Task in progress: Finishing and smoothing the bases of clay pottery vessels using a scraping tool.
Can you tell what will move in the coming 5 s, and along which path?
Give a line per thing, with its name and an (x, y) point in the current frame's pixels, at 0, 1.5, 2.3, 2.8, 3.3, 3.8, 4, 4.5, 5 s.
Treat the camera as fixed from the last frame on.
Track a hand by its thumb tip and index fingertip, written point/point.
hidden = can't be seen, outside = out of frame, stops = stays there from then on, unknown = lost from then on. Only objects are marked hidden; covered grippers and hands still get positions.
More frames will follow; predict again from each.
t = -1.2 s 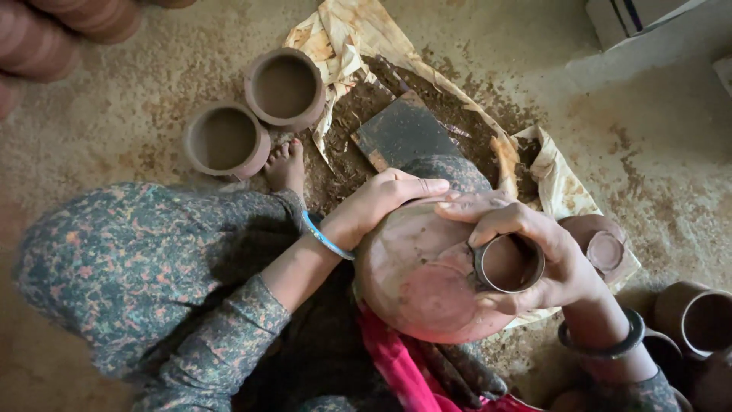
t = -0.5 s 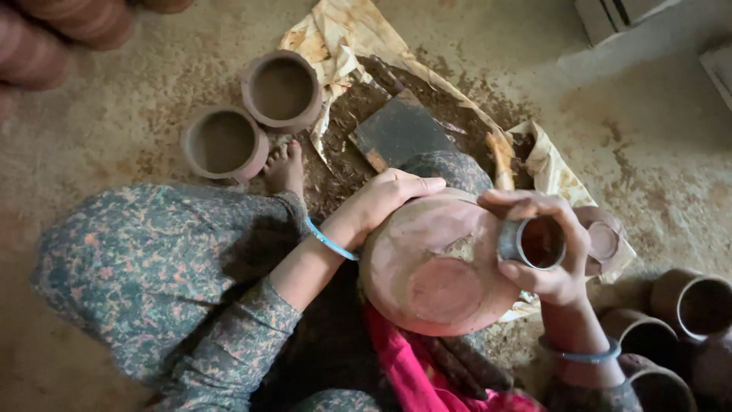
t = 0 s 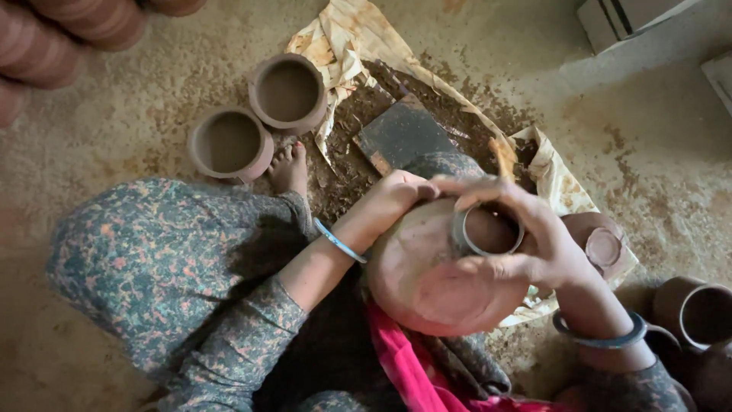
reddish clay bowl: (444, 270) (437, 264) (443, 264) (445, 258) (443, 265) (468, 152) (461, 150) (482, 174) (470, 151)
metal ring scraper: (488, 229) (514, 246) (501, 259) (542, 256) (506, 243) (594, 225) (477, 248) (567, 77) (482, 245)
left hand: (434, 194)/(444, 207) (437, 186)/(448, 202) (446, 182)/(461, 199) (441, 179)/(452, 200) (447, 182)/(454, 201) (403, 108)/(433, 96) (380, 118)/(413, 103) (425, 155)/(442, 178) (396, 115)/(423, 109)
right hand: (471, 273)/(461, 208) (482, 269)/(500, 212) (462, 283)/(482, 228) (514, 272)/(536, 228) (472, 270)/(485, 217) (557, 230)/(642, 180) (449, 256)/(512, 226) (565, 87)/(573, 42) (465, 243)/(506, 219)

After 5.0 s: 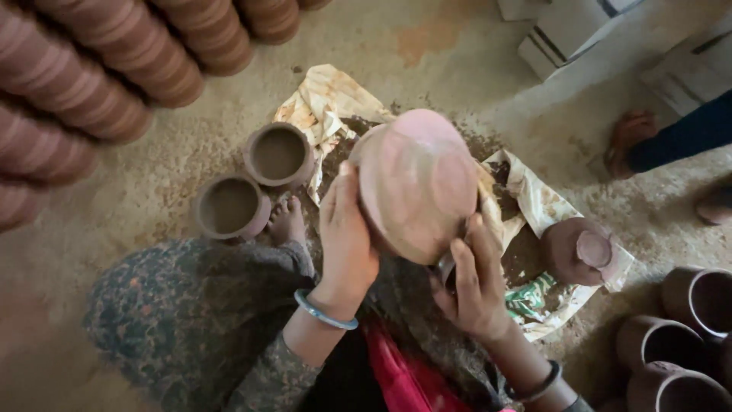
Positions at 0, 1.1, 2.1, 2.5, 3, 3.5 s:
reddish clay bowl: (414, 188) (434, 192) (576, 274) (573, 319) (629, 366) (609, 385)
metal ring scraper: (447, 268) (447, 274) (598, 339) (652, 362) hidden hidden
left hand: (343, 172)/(368, 161) (367, 180)/(390, 161) (560, 311)/(543, 238) (513, 277)/(525, 277) (533, 307)/(540, 319) (529, 318)/(535, 333)
right hand: (434, 269)/(458, 240) (426, 282)/(450, 265) (587, 314)/(563, 306) (650, 370)/(639, 349) (574, 358)/(597, 342) (566, 372)/(571, 359)

